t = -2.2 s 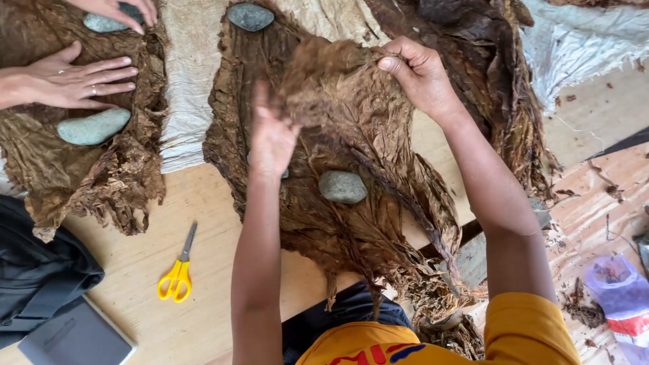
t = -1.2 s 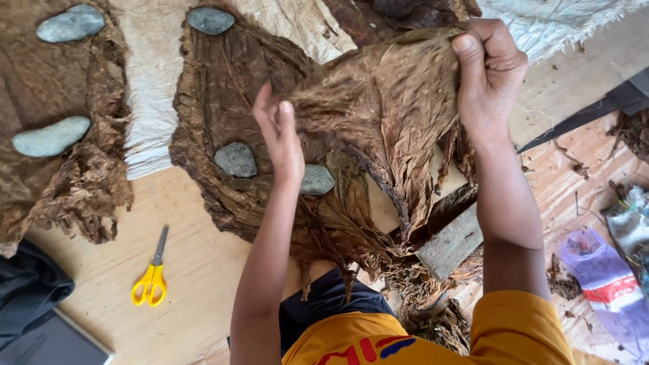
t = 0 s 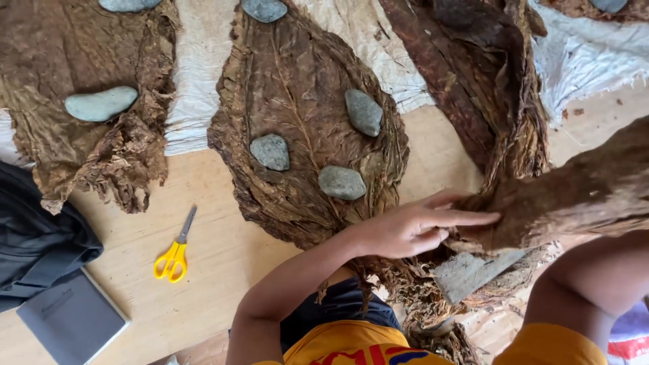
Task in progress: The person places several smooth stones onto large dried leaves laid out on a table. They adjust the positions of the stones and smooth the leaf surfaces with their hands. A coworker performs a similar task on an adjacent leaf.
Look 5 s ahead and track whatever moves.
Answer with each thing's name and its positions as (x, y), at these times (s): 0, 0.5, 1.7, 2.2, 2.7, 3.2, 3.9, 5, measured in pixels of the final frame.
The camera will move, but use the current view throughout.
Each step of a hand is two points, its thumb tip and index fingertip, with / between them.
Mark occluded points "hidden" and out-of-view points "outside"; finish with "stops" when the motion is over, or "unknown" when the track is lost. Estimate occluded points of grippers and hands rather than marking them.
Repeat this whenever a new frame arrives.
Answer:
large dried brown tobacco leaf: (570, 198) (325, 129) (370, 25) (329, 125) (340, 140) (339, 136) (341, 131) (339, 153)
left hand: (446, 234)/(488, 213) (279, 107)/(259, 74) outside (273, 62)/(239, 44) (321, 135)/(302, 117) (344, 158)/(338, 128) (334, 127)/(322, 99) (353, 112)/(337, 87)

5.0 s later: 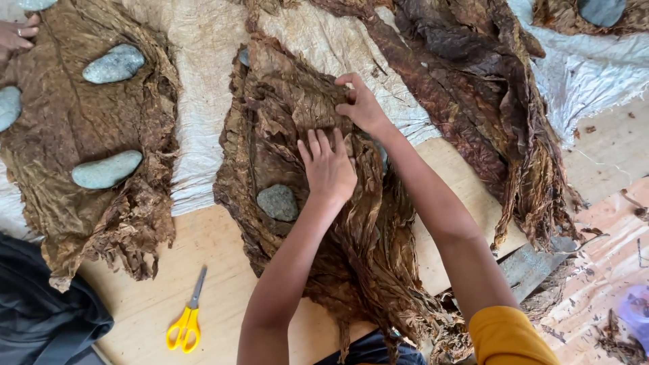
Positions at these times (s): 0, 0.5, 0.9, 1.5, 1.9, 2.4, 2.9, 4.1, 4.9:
large dried brown tobacco leaf: (343, 193) (341, 179) (344, 182) (341, 183) (342, 183) (340, 189) (339, 185) (349, 190) (351, 187)
angular gray-green stone: (381, 157) (381, 157) (381, 157) (381, 157) (381, 157) (381, 157) (382, 143) (440, 135) (440, 135)
left hand: (353, 154)/(335, 130) (344, 134)/(323, 116) (343, 133)/(326, 116) (367, 161)/(342, 125) (366, 162)/(342, 126) (364, 164)/(342, 125) (366, 164)/(342, 126) (366, 129)/(347, 118) (373, 157)/(348, 129)
right hand: (337, 111)/(333, 88) (347, 111)/(345, 90) (354, 146)/(359, 134) (370, 131)/(374, 119) (346, 112)/(356, 117) (374, 122)/(378, 112) (391, 171)/(380, 125) (365, 154)/(368, 149) (366, 129)/(361, 112)

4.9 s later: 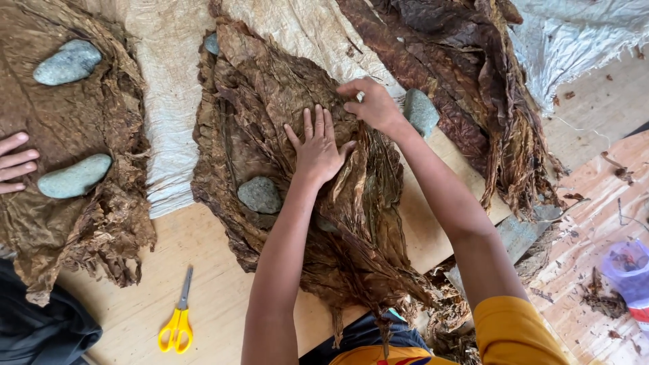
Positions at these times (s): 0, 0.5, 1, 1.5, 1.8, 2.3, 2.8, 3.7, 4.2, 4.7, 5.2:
large dried brown tobacco leaf: (335, 172) (334, 170) (327, 176) (327, 176) (327, 176) (327, 176) (322, 182) (322, 193) (326, 186) (322, 204) (303, 198)
angular gray-green stone: (421, 112) (421, 112) (400, 106) (377, 100) (340, 105) (331, 114) (339, 128) stops
left hand: (355, 139)/(328, 111) (357, 142)/(330, 106) (355, 144)/(338, 110) (353, 146)/(337, 111) (352, 144)/(337, 118) (344, 146)/(309, 107) (285, 177)/(287, 186) (305, 221)/(280, 198) (314, 216)/(306, 206) (307, 248)/(296, 228) (318, 253)/(303, 212)
right hand: (346, 111)/(339, 93) (353, 98)/(353, 99) (382, 112)/(382, 96) (365, 99)/(372, 73) (331, 97)/(329, 80) (321, 130)/(321, 100) (353, 162)/(372, 172) (392, 216)/(386, 180) (394, 219)/(397, 162) (405, 220)/(403, 178) (306, 209)/(287, 196)

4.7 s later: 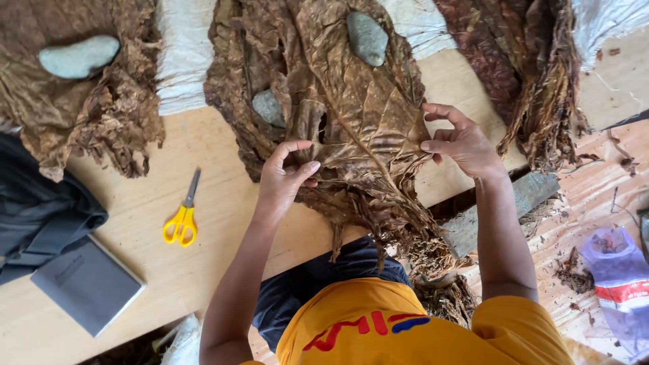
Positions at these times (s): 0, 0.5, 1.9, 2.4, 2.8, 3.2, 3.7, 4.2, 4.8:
large dried brown tobacco leaf: (340, 117) (323, 102) (321, 95) (322, 100) (323, 97) (323, 111) (321, 109) (319, 84) (331, 109)
squarish speckled gray stone: (269, 107) (269, 107) (309, 52) (292, 86) (272, 105) stops
smooth oval gray-green stone: (345, 145) (345, 145) (345, 145) (345, 145) (345, 145) (345, 145) (345, 145) (366, 141) (259, 203)
left hand: (317, 164)/(307, 144) (327, 168)/(319, 122) (288, 96)/(277, 70) (259, 108)/(251, 89) (247, 114)/(242, 96) (268, 122)/(255, 104) (250, 121)/(241, 102) (370, 159)/(358, 122) (278, 214)/(254, 192)
right hand: (421, 148)/(426, 105) (325, 115)/(308, 96) (321, 64)/(310, 30) (307, 112)/(292, 64) (288, 126)/(265, 92) (348, 177)/(353, 162) (369, 149)/(366, 147) (355, 99)/(350, 105) (416, 144)/(411, 144)

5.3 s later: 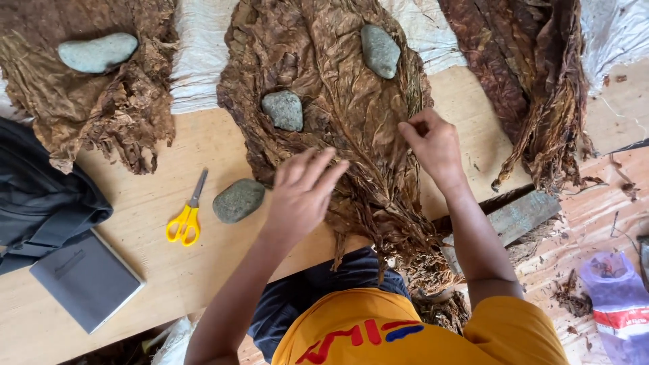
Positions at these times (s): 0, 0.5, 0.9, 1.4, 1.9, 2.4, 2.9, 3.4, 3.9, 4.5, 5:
large dried brown tobacco leaf: (335, 117) (335, 119) (336, 119) (336, 119) (336, 106) (333, 102) (337, 96) (337, 92) (336, 95) (337, 100) (334, 101)
left hand: (328, 185)/(340, 164) (341, 173)/(345, 163) (324, 192)/(328, 190) (328, 195)/(347, 184) (395, 223)/(392, 195) (397, 161)/(372, 118) (398, 170)/(390, 132) (401, 181)/(392, 142) (400, 182)/(395, 144) (401, 205)/(391, 168) (386, 240)/(395, 210)
right hand: (399, 128)/(407, 125) (412, 158)/(405, 126) (415, 188)/(417, 141) (414, 194)/(406, 165) (427, 196)/(420, 163) (401, 114)/(408, 111) (412, 146)/(424, 116) (405, 151)/(400, 122) (418, 139)/(424, 104) (410, 164)/(422, 108) (419, 171)/(435, 109)

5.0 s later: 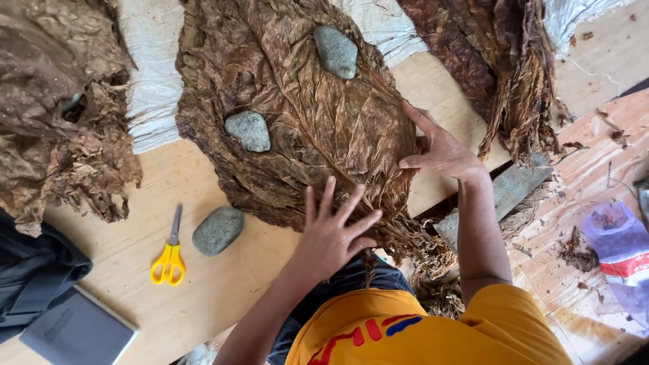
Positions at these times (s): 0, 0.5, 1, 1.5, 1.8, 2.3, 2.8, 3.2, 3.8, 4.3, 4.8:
large dried brown tobacco leaf: (302, 112) (308, 114) (309, 111) (299, 119) (299, 119) (295, 104) (290, 92) (293, 97) (295, 101) (292, 95) (289, 99)
smooth oval gray-green stone: (218, 230) (225, 227) (378, 138) (366, 143) stops
left hand: (377, 246)/(381, 213) (245, 240)/(219, 200) (378, 163)/(380, 117) (304, 132)/(303, 107) (252, 92)/(244, 80) (225, 12)/(213, 11) outside (181, 3)/outside outside outside outside
right hand: (400, 169)/(406, 103) (406, 169)/(409, 105) (400, 176)/(411, 102) (411, 130)/(415, 81) (311, 69)/(302, 51) outside outside outside outside outside outside

